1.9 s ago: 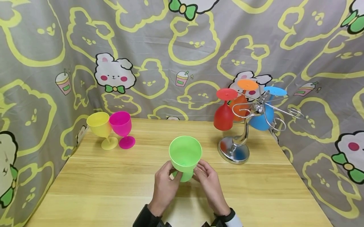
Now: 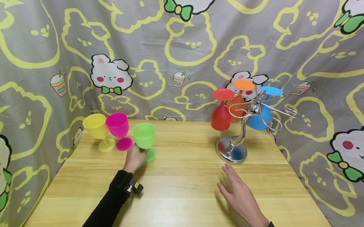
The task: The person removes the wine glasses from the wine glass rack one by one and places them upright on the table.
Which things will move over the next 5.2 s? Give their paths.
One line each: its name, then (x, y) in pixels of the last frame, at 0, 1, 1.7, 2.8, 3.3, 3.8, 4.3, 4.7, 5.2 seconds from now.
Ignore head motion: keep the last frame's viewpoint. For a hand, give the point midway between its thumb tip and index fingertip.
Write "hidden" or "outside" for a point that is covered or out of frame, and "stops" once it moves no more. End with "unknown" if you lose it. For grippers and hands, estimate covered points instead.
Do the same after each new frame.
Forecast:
green plastic wine glass: (145, 141) (140, 129) stops
left hand: (149, 150) (144, 139) (144, 139) (155, 158) (170, 168) (173, 171) (174, 171) unknown
right hand: (224, 176) (223, 177) (224, 178) (216, 172) (210, 169) (222, 153) (249, 109) (265, 85) (269, 95)

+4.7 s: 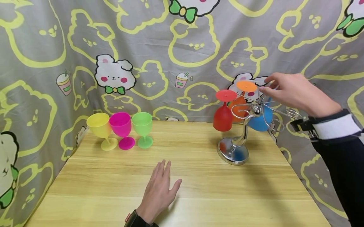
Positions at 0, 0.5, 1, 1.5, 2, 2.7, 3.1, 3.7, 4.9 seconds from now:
red plastic wine glass: (224, 114) (224, 114) (224, 114) (222, 117) (229, 128) (253, 147) (270, 147) (276, 143) (273, 142)
orange plastic wine glass: (240, 105) (240, 105) (240, 105) (235, 105) (225, 111) (231, 128) (245, 138) (251, 138) (247, 136)
blue plastic wine glass: (263, 116) (263, 116) (263, 116) (257, 112) (246, 103) (229, 111) (226, 118) stops
right hand: (267, 86) (271, 96) (270, 97) (270, 97) (273, 98) (271, 102) (271, 100) (271, 95) (299, 133)

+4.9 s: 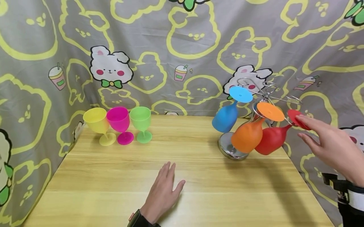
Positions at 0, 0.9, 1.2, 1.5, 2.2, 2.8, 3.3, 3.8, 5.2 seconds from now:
red plastic wine glass: (275, 137) (274, 142) (272, 134) (275, 125) (283, 142) (249, 172) (221, 159) (202, 148) (185, 151)
right hand: (303, 128) (305, 125) (300, 114) (303, 105) (324, 128) (277, 160) (237, 166) (204, 162) (187, 166)

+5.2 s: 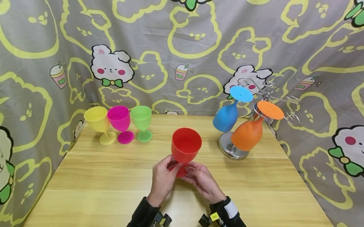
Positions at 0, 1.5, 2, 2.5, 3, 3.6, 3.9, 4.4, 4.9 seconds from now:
red plastic wine glass: (185, 150) (98, 143) (92, 139) stops
left hand: (186, 160) (107, 153) (102, 149) (100, 149) (104, 156) (162, 160) (172, 161) stops
right hand: (187, 165) (222, 170) (221, 172) (221, 172) (219, 166) (202, 160) (198, 160) (202, 159) (239, 139)

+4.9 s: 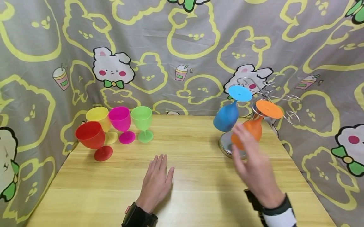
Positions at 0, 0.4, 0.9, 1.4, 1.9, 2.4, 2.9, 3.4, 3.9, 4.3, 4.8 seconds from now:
orange plastic wine glass: (253, 129) (253, 129) (250, 131) (246, 131) (247, 124) (260, 127) (250, 141) (213, 169) (194, 158) (192, 150) (184, 148)
right hand: (237, 138) (276, 115) (274, 114) (269, 110) (269, 99) (287, 101) (292, 116) (239, 146) (209, 162) (197, 161) (189, 159)

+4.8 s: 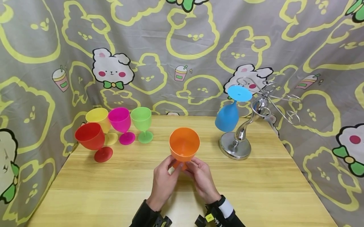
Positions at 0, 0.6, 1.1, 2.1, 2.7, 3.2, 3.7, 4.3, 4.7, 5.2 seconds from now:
orange plastic wine glass: (184, 149) (180, 153) (179, 152) (159, 150) (140, 153) (129, 147) (119, 141) (115, 139) stops
left hand: (186, 160) (182, 160) (181, 160) (161, 158) (143, 163) (134, 158) (127, 153) (124, 150) (121, 151) (139, 159)
right hand: (188, 160) (186, 163) (186, 163) (212, 158) (224, 161) (226, 161) (226, 162) (224, 162) (224, 162) (213, 161)

